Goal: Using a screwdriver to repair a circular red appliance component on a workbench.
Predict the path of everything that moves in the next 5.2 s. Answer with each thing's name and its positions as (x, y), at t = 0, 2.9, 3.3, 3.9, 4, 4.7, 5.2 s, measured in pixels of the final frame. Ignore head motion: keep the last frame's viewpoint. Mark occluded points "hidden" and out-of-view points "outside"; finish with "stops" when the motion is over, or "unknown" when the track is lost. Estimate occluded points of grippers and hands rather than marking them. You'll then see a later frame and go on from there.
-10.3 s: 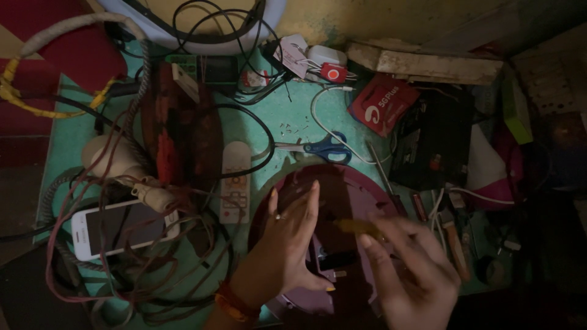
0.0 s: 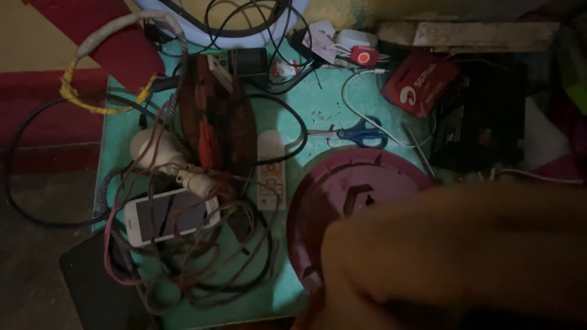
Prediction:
yellow-handled screwdriver: hidden hidden hidden (485, 210) (480, 202) (441, 217) (437, 217)

